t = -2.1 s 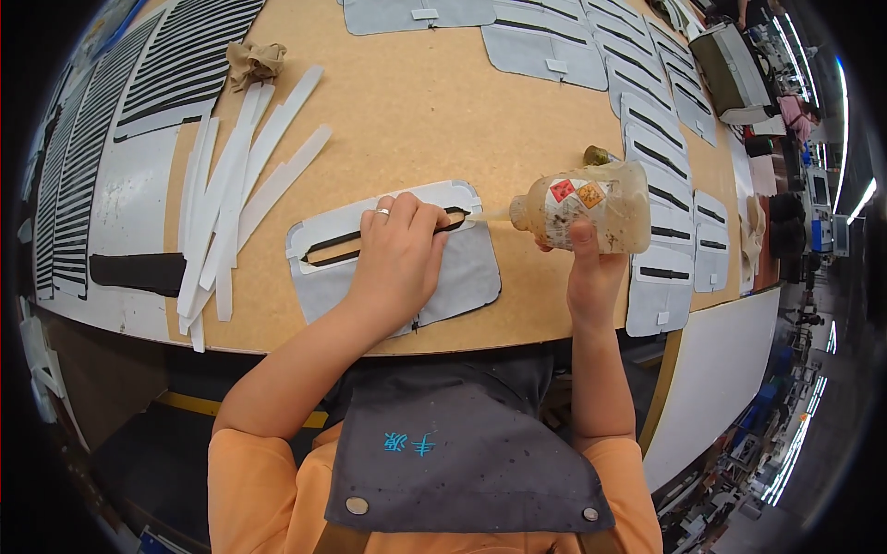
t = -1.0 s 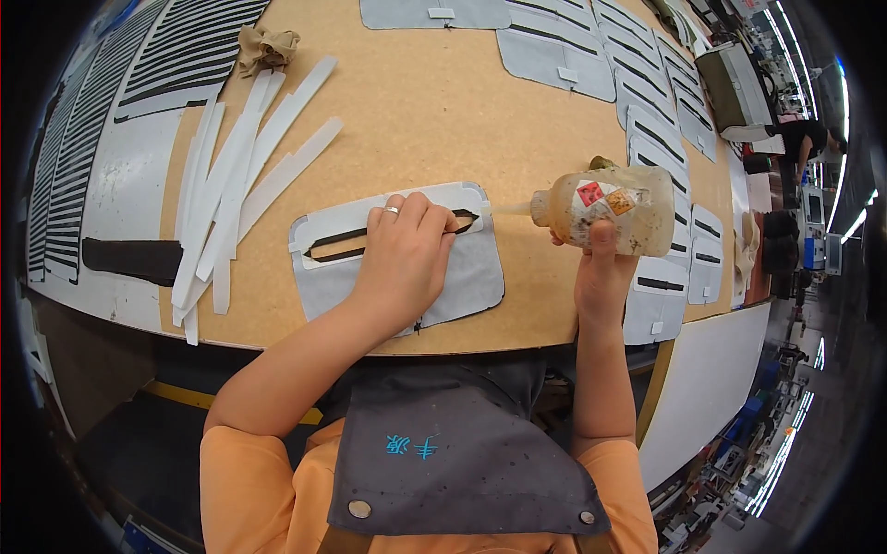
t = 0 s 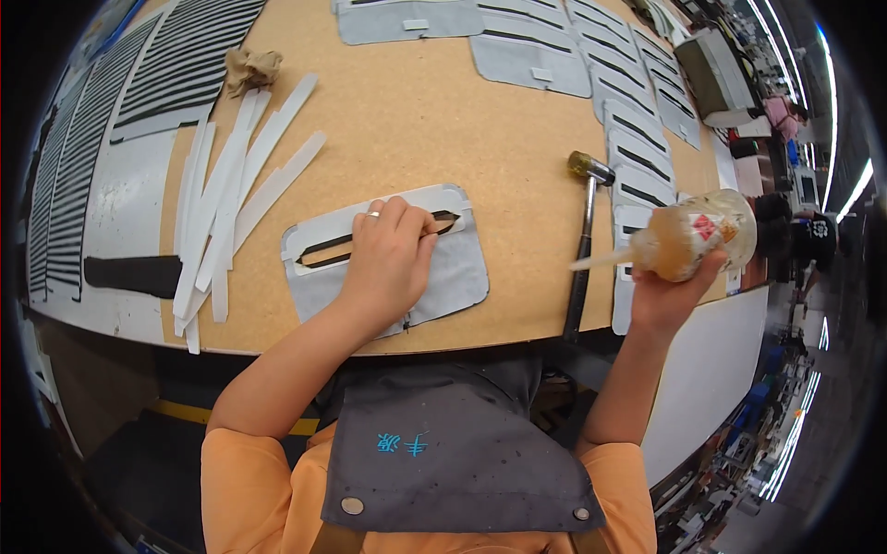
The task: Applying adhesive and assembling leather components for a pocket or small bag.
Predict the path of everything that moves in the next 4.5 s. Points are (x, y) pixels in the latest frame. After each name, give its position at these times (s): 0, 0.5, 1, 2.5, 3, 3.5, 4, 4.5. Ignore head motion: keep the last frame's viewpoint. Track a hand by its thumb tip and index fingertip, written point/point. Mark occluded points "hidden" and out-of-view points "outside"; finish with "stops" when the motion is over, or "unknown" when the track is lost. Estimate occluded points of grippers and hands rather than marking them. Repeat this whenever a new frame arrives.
plastic glue bottle: (689, 237) (677, 373) (686, 363) stops
grey slotted leather panel: (387, 262) (519, 204) (655, 137) (682, 141) stops
grey slotted leather panel: (693, 257) (693, 257) (693, 257) (610, 214) (448, 254) (435, 255) stops
left hand: (425, 240)/(424, 234) (540, 205)/(535, 198) (519, 143)/(520, 124) (457, 205)/(472, 193) (397, 228)/(404, 186) (476, 253)/(487, 220) (473, 255)/(491, 221) (417, 221)/(424, 174)
right hand: (711, 258)/(686, 211) (676, 362)/(695, 367) (701, 160)/(701, 146) (607, 208)/(603, 204) (496, 220)/(500, 177) (501, 207)/(501, 199) (516, 234)/(513, 217) (516, 245)/(512, 219)

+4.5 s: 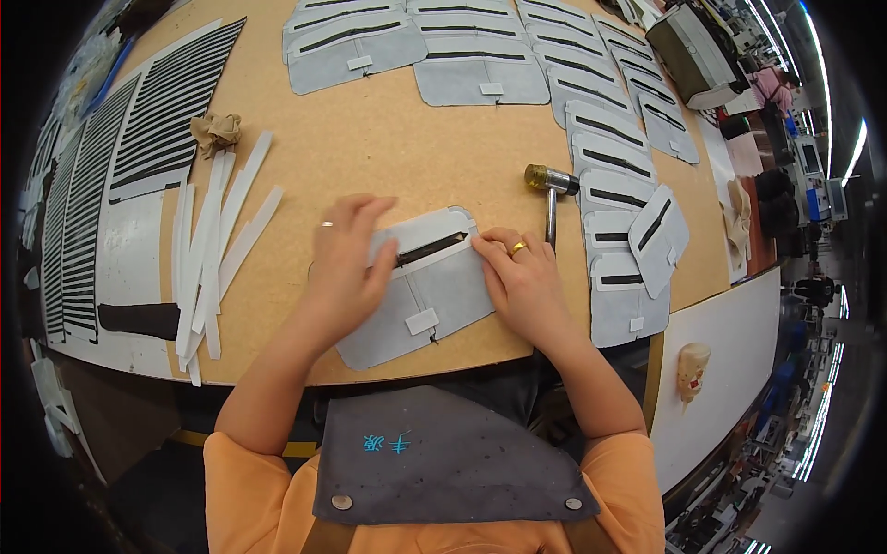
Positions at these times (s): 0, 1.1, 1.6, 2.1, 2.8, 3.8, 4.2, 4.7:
left hand: (382, 254)/(384, 209) (332, 269)/(333, 250) (408, 297)/(415, 272) (413, 281)/(414, 247) (413, 269)/(441, 247) (370, 289)/(378, 268) (369, 292)/(383, 275) (370, 295)/(389, 273)
right hand: (488, 267)/(481, 242) (382, 311)/(344, 289) (441, 231)/(430, 210) (466, 237)/(462, 216) (469, 255)/(460, 245) (414, 275)/(398, 260) (416, 280)/(399, 273) (426, 289)/(408, 270)

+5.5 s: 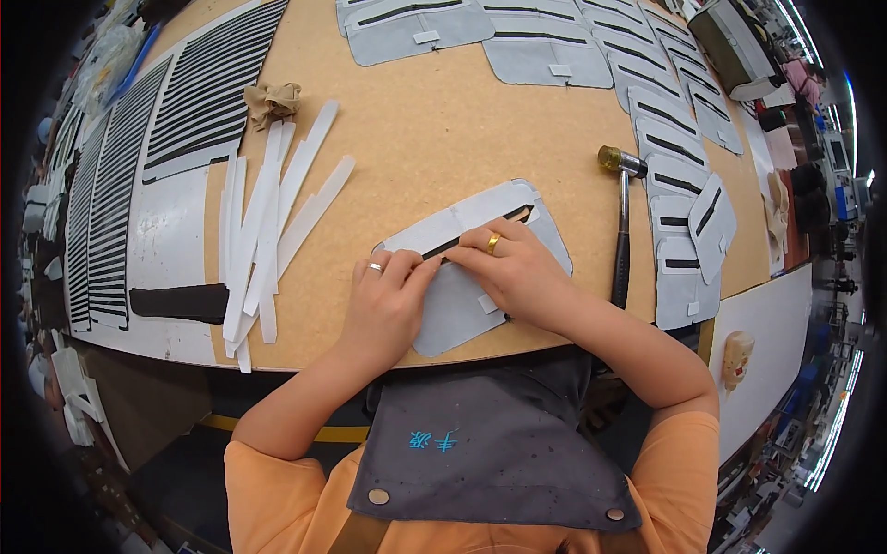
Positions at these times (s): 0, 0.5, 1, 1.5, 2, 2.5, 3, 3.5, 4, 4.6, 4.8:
grey slotted leather panel: (471, 267) (472, 267) (465, 268) (479, 265) (434, 182) (446, 215) (448, 215) (447, 215) (448, 219) stops
left hand: (418, 286)/(433, 259) (389, 309)/(399, 275) (423, 292)/(436, 263) (429, 267)/(446, 233) (440, 248)/(441, 239) (486, 235)/(487, 218) (484, 248)/(509, 228) (454, 263)/(478, 244) (433, 265)/(446, 249) stops
right hand: (472, 272)/(455, 254) (459, 284)/(432, 268) (506, 256)/(486, 236) (496, 275)/(474, 243) (622, 219)/(623, 193) (538, 225)/(534, 214) (536, 236)/(528, 225) (516, 258)/(500, 235) (479, 262)/(470, 243) (485, 263)/(471, 252) (486, 265)/(474, 253)

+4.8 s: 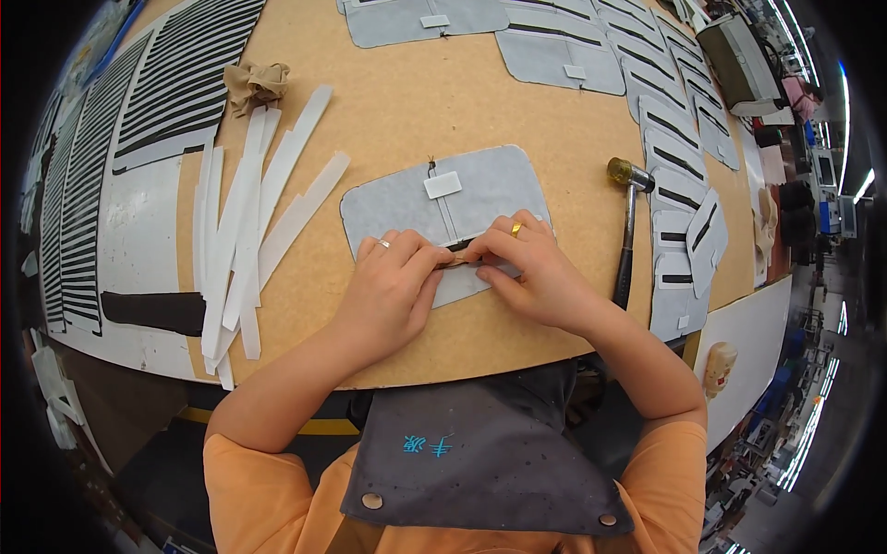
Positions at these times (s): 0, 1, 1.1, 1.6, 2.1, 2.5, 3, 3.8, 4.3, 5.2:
grey slotted leather panel: (445, 227) (449, 223) (443, 225) (445, 224) (447, 230) (449, 228) (471, 225) (466, 219) (469, 217) (456, 211)
mallet with black handle: (628, 240) (628, 240) (628, 240) (628, 240) (628, 240) (628, 240) (624, 249) (594, 256) (563, 276) (563, 266)
left hand: (434, 273)/(449, 259) (428, 293)/(451, 274) (426, 291)/(450, 269) (419, 282)/(451, 261) (388, 306)/(408, 278) (374, 311)/(390, 284) (450, 343)/(467, 321) (489, 321)/(499, 283) (486, 298)/(481, 250) (472, 269)/(472, 240)
right hand: (486, 275)/(474, 262) (485, 296)/(474, 285) (495, 283)/(484, 267) (497, 277)/(490, 254) (467, 298)/(448, 273) (441, 308)/(421, 280) (628, 231)/(638, 209) (587, 285)/(596, 223) (561, 296)/(570, 239) (543, 290)/(561, 230)

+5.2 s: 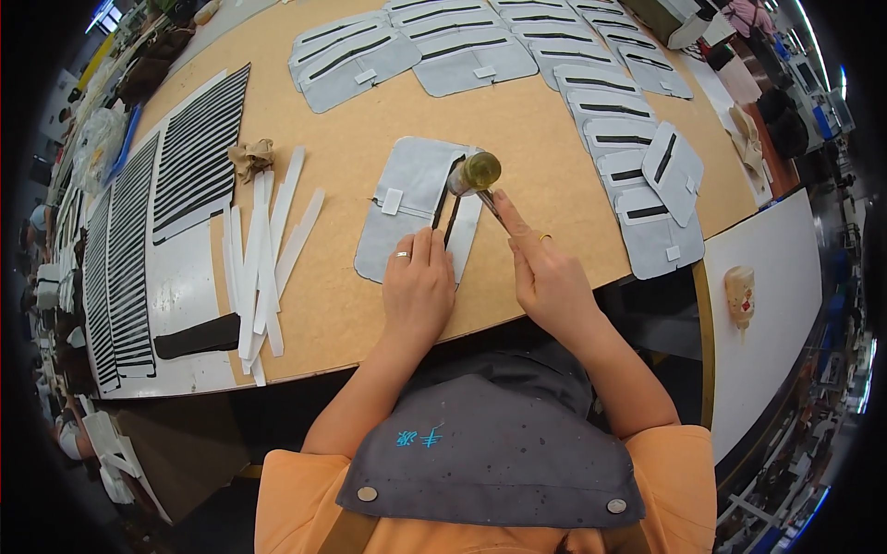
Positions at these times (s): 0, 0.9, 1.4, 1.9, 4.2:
plastic glue bottle: (739, 296) (739, 296) (738, 297) (738, 297) (599, 223)
grey slotted leather panel: (420, 212) (421, 215) (412, 228) (418, 245) hidden
mallet with black handle: (506, 224) (525, 182) (557, 226) stops
left hand: (447, 257)/(439, 232) (436, 273)/(434, 248) (414, 267)/(411, 254) (433, 295)/(439, 270) unknown
right hand: (506, 255)/(496, 196) (527, 211)/(521, 151) (739, 235)/(751, 228) (729, 300)/(732, 300) (589, 241)/(599, 196)

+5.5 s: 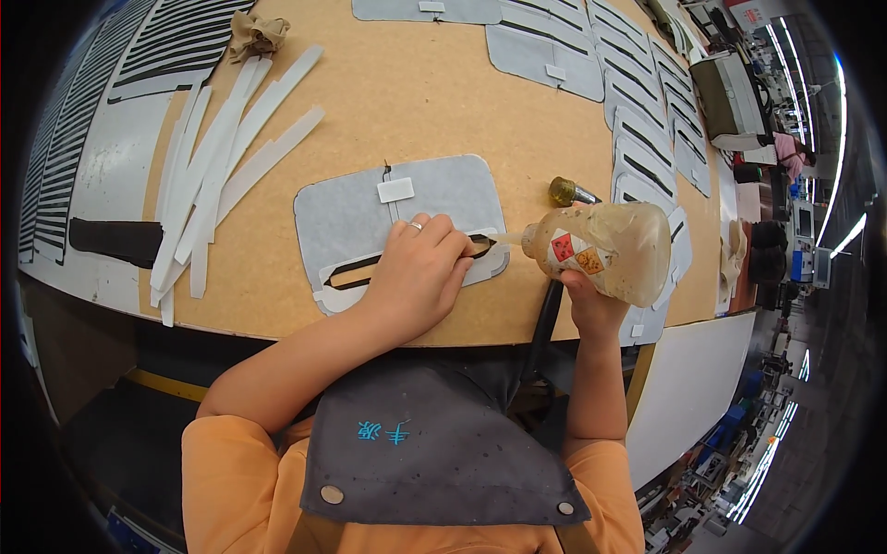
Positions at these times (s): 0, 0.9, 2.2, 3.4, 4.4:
plastic glue bottle: (603, 251) (657, 258) (581, 209) (567, 188) (691, 389)
grey slotted leather panel: hidden (383, 209) (387, 247) hidden (679, 218)
right hand: (543, 279)/(595, 214) (686, 268)/(640, 224) (550, 231)/(567, 194) (540, 222)/(569, 176) (694, 224)/(701, 204)

